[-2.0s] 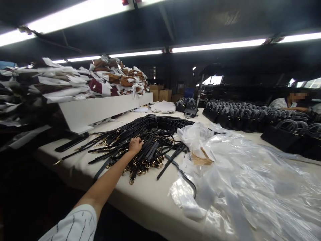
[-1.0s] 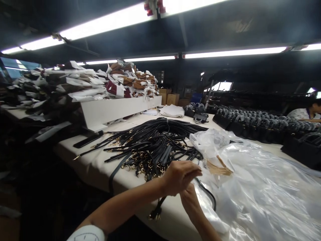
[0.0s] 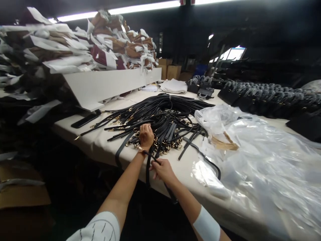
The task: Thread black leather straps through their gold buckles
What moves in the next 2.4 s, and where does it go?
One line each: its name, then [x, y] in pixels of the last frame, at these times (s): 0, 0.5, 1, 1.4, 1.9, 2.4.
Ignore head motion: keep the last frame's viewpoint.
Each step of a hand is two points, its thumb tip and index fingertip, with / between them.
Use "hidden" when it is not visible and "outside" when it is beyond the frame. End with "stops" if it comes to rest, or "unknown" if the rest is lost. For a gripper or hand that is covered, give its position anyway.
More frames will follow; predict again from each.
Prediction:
short black strap with gold buckle: [163, 179] [168, 161] [176, 157] [175, 164] [176, 181] [239, 225]
long black strap with gold clasp: hidden hidden hidden [131, 109] [120, 150] outside
left hand: [149, 127]/[151, 126] [138, 120]/[140, 117] [144, 112]/[143, 112] [129, 109]/[129, 112] [95, 168]/[101, 158] outside
right hand: [151, 161]/[150, 165] [171, 141]/[171, 144] [173, 146]/[170, 147] [174, 146]/[171, 149] [173, 151]/[169, 154] [226, 201]/[203, 188]

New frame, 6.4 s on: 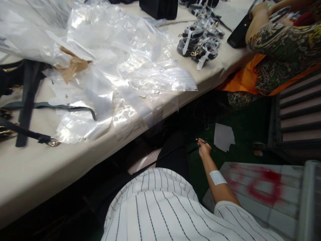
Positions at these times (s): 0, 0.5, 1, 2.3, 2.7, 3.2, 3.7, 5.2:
short black strap with gold buckle: hidden hidden hidden [99, 170] [68, 195] [71, 187] [107, 181] [116, 184]
long black strap with gold clasp: [158, 162] [136, 184] [144, 175] [153, 150] [135, 146] [121, 158] [124, 156] [117, 173]
right hand: [200, 137]/[198, 138] [207, 140]/[205, 141] [194, 127]/[187, 130] [151, 146]/[148, 144] [134, 146]/[135, 149] [126, 161]/[122, 169] [126, 168]/[126, 167] [125, 162]/[121, 152]

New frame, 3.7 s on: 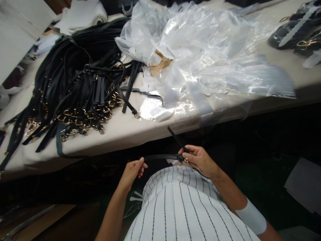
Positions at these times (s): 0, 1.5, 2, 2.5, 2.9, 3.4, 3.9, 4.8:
short black strap with gold buckle: [160, 157] [170, 162] [159, 155] [166, 157] [168, 157] [176, 155] [179, 162] [173, 161]
long black strap with gold clasp: [181, 143] [173, 155] [173, 155] [177, 156] [180, 156] [195, 163] [208, 157] [206, 166]
left hand: [144, 158]/[146, 167] [177, 159]/[181, 153] [155, 149]/[161, 144] [164, 153]/[169, 149] [167, 152]/[171, 148] [181, 159]/[184, 156] [184, 163]/[188, 158] [180, 160]/[181, 158]
right hand: [182, 153]/[179, 153] [183, 148]/[178, 139] [185, 157]/[179, 152] [189, 151]/[181, 144] [190, 149]/[185, 145] [182, 155]/[180, 155] [193, 153]/[193, 162] [189, 160]/[186, 163]

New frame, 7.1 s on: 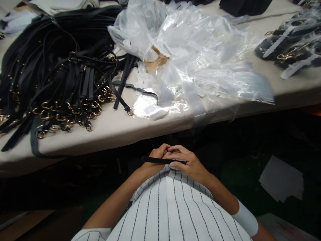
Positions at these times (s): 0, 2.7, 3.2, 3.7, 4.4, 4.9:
short black strap with gold buckle: hidden hidden hidden [142, 167] [165, 173] [161, 161]
long black strap with gold clasp: [165, 161] hidden hidden [173, 174] [174, 172] [195, 169]

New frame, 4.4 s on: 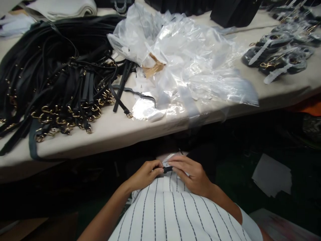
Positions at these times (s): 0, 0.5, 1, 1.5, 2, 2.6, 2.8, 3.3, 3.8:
short black strap with gold buckle: [163, 170] [159, 160] [163, 159] [164, 154] [163, 158] [163, 163] [164, 164] [166, 162] [168, 162]
long black strap with gold clasp: [172, 169] [191, 166] [173, 159] [172, 154] [172, 159] [170, 164] [170, 165] [173, 162] [171, 164]
left hand: [164, 168]/[163, 172] [162, 163]/[161, 162] [165, 160]/[168, 157] [164, 157]/[166, 152] [164, 160]/[167, 156] [166, 166]/[169, 161] [167, 168]/[170, 164] [170, 165]/[172, 163] [169, 169]/[170, 163]
right hand: [177, 171]/[169, 164] [181, 151]/[173, 154] [176, 157]/[172, 160] [176, 154]/[173, 153] [175, 159]/[172, 159] [172, 163]/[168, 161] [172, 164]/[172, 168] [174, 159]/[176, 166] [171, 159]/[172, 167]

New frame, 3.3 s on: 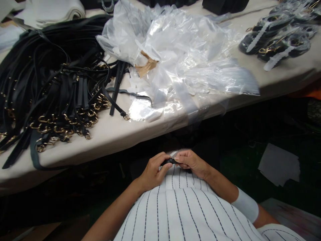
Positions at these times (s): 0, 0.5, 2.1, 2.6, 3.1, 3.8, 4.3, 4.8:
short black strap with gold buckle: [167, 161] [169, 162] hidden hidden hidden [185, 150] [208, 136] [244, 116]
long black strap with gold clasp: [174, 161] [173, 163] [166, 133] [234, 117] [222, 133] [200, 161] [213, 148] [242, 141]
right hand: [174, 158]/[177, 165] [172, 159]/[174, 166] [260, 123]/[252, 123] [272, 118]/[264, 116] [198, 147]/[190, 137] [193, 164]/[189, 165] [208, 143]/[199, 145] [236, 145]/[229, 141]

